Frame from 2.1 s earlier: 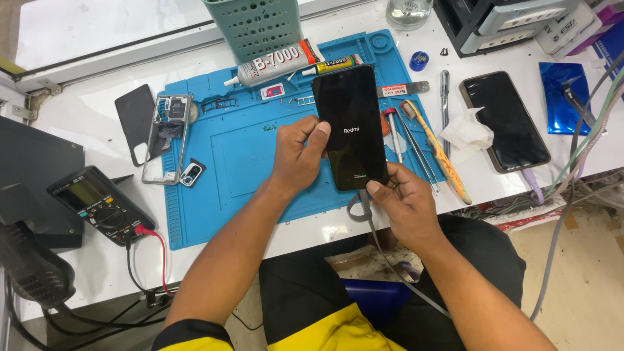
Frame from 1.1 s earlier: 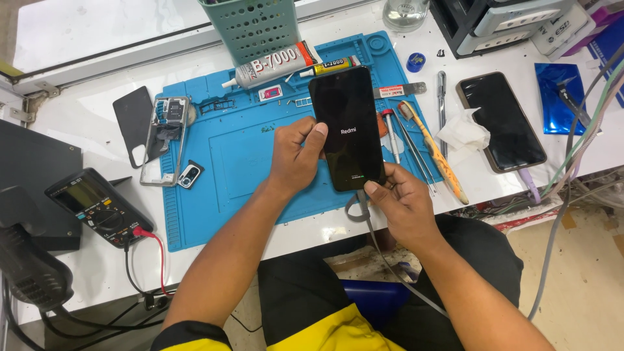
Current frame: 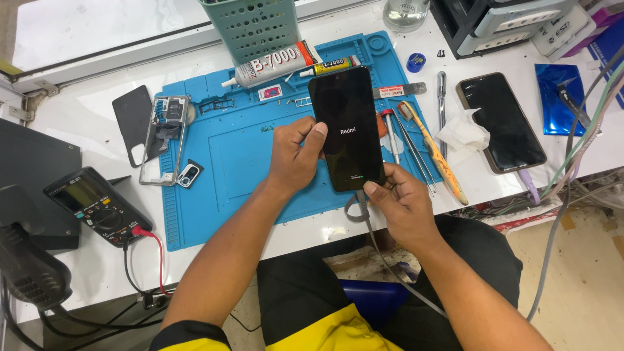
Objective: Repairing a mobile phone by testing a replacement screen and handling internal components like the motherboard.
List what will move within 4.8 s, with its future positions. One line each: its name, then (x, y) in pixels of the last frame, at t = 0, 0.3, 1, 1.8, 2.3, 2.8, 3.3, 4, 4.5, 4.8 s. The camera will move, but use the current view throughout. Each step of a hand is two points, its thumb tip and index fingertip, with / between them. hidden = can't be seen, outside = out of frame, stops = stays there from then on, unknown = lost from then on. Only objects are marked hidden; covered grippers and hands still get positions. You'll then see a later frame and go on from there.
black Redmi phone with open back: (347, 128) (347, 128) (347, 128) (350, 128) (350, 127) (349, 129) (351, 132) (354, 134) (368, 133) (502, 112)
grey charging cable: (388, 266) (387, 267) (388, 266) (387, 266) (386, 266) (384, 268) (382, 269) (381, 271) (375, 273) (407, 260)
left hand: (320, 121)/(321, 154) (321, 120)/(322, 152) (322, 121)/(322, 151) (324, 120)/(325, 151) (324, 120)/(324, 150) (324, 119)/(326, 148) (324, 120)/(327, 147) (327, 118)/(330, 147) (335, 120)/(354, 140) (329, 120)/(348, 128)
right hand: (368, 184)/(365, 172) (369, 184)/(364, 174) (370, 184)/(365, 173) (369, 182)/(364, 172) (370, 183)/(364, 174) (371, 183)/(365, 177) (367, 187)/(363, 181) (374, 184)/(363, 179) (392, 190)/(376, 140) (414, 168)/(496, 128)

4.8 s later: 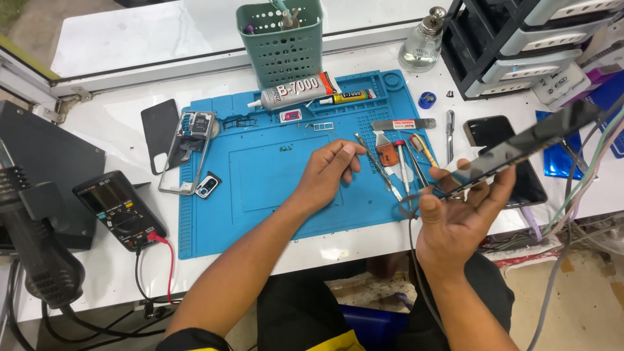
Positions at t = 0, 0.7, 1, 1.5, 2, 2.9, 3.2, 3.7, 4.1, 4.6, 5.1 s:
black Redmi phone with open back: (512, 151) (514, 156) (449, 149) (363, 173) (340, 160) (343, 161) (346, 160) (349, 158) (354, 157) (344, 154) (344, 157)
grey charging cable: (419, 283) (419, 270) (404, 284) (395, 309) (398, 298) (398, 302) (396, 301) (403, 295) (402, 297) (404, 292) (403, 297)
left hand: (351, 145)/(366, 154) (350, 143)/(364, 152) (346, 143)/(362, 148) (346, 144)/(357, 161) (322, 128)/(331, 149) (323, 126)/(336, 150) (329, 129)/(340, 156) (351, 137)/(336, 129) (365, 157)/(347, 128) (375, 175)/(324, 126) (375, 178)/(321, 125)
right hand: (429, 195)/(506, 165) (426, 196)/(500, 168) (422, 206)/(449, 153) (399, 207)/(365, 185) (361, 227)/(355, 200) (366, 219)/(359, 205) (367, 221)/(360, 205) (367, 215)/(362, 191) (365, 218)/(364, 188) (367, 211)/(362, 207) (375, 208)/(370, 206)

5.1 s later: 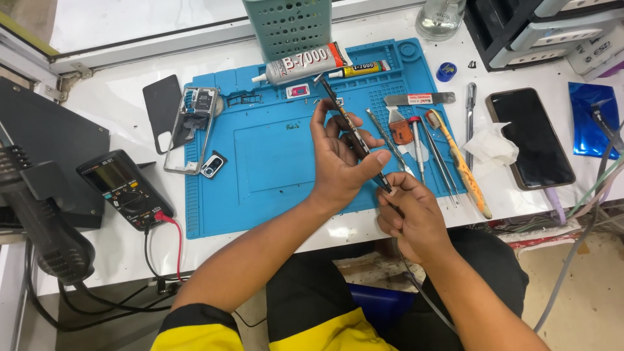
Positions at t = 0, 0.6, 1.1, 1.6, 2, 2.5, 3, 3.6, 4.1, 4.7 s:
black Redmi phone with open back: (354, 135) (331, 121) (339, 125) (355, 137) (374, 136) (346, 163) (334, 169) (340, 163) (344, 153) (364, 144)
grey charging cable: (414, 281) (398, 298) (370, 300) (373, 309) stops
left hand: (388, 157)/(330, 100) (359, 131)/(307, 93) (375, 144)/(314, 90) (379, 162)/(342, 93) (389, 183)/(363, 93) (324, 182)/(331, 116) (294, 198)/(291, 146) (299, 183)/(302, 131) (311, 161)/(330, 97) (336, 147)/(349, 92)
right hand: (387, 189)/(382, 186) (367, 229)/(359, 230) (368, 312)/(348, 281) (382, 197)/(388, 146) (369, 206)/(377, 141) (368, 206)/(368, 151) (358, 196)/(350, 151) (357, 199)/(366, 142) (358, 198)/(378, 136) (352, 195)/(387, 135)

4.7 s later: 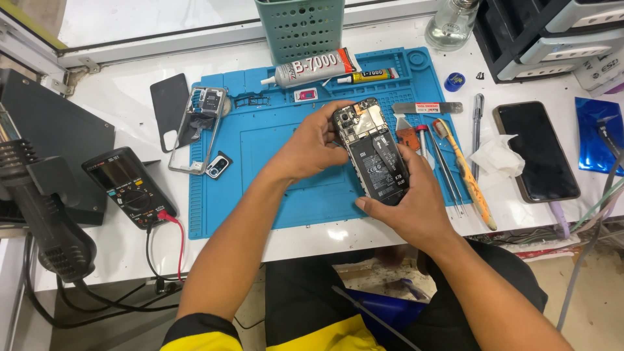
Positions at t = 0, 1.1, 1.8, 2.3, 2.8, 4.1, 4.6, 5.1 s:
black Redmi phone with open back: (371, 152) (360, 155) (356, 155) (370, 153) (355, 183) (355, 186) (365, 196) (367, 187)
silver phone midframe: (198, 130) (198, 130) (198, 130) (198, 130) (196, 129) (219, 113) (367, 141) (378, 128)
left hand: (343, 154)/(358, 100) (364, 137)/(361, 140) (368, 136)/(363, 137) (371, 122)/(373, 124) (235, 96)/(189, 83) (257, 94)/(214, 74) (390, 168)/(366, 84) (339, 109)/(357, 102)
right hand: (358, 203)/(395, 145) (347, 205)/(389, 142) (345, 205)/(388, 142) (358, 203)/(398, 139) (369, 227)/(368, 161) (368, 217)/(368, 168) (359, 227)/(372, 176) (390, 177)/(406, 139)

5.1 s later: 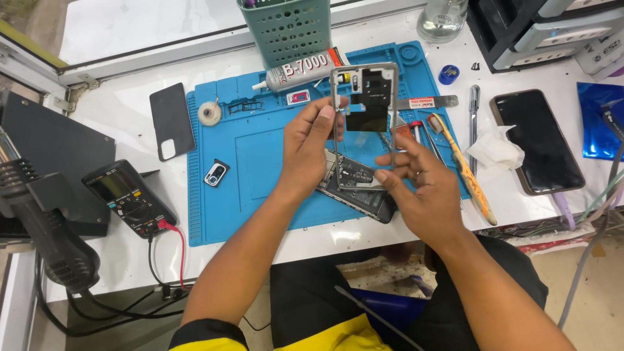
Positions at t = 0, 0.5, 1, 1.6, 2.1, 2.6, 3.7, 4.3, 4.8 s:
black Redmi phone with open back: (355, 188) (355, 188) (355, 188) (355, 188) (355, 188) (355, 188) (355, 188) (338, 176) (343, 150)
silver phone midframe: (366, 127) (380, 128) (379, 127) (382, 128) (384, 131) (344, 177) (346, 172) (351, 162) (362, 138)
left hand: (326, 109)/(345, 101) (345, 116)/(359, 111) (345, 115)/(358, 111) (350, 118)/(362, 116) (354, 122)/(363, 130) (239, 79)/(267, 90) (237, 77)/(262, 87) (255, 82)/(270, 83) (272, 84)/(276, 83)
right hand: (382, 175)/(396, 135) (381, 177)/(412, 127) (381, 181)/(416, 127) (367, 193)/(419, 123) (380, 186)/(422, 124) (366, 217)/(364, 155) (361, 220)/(366, 156) (365, 210)/(379, 155) (370, 186)/(387, 139)

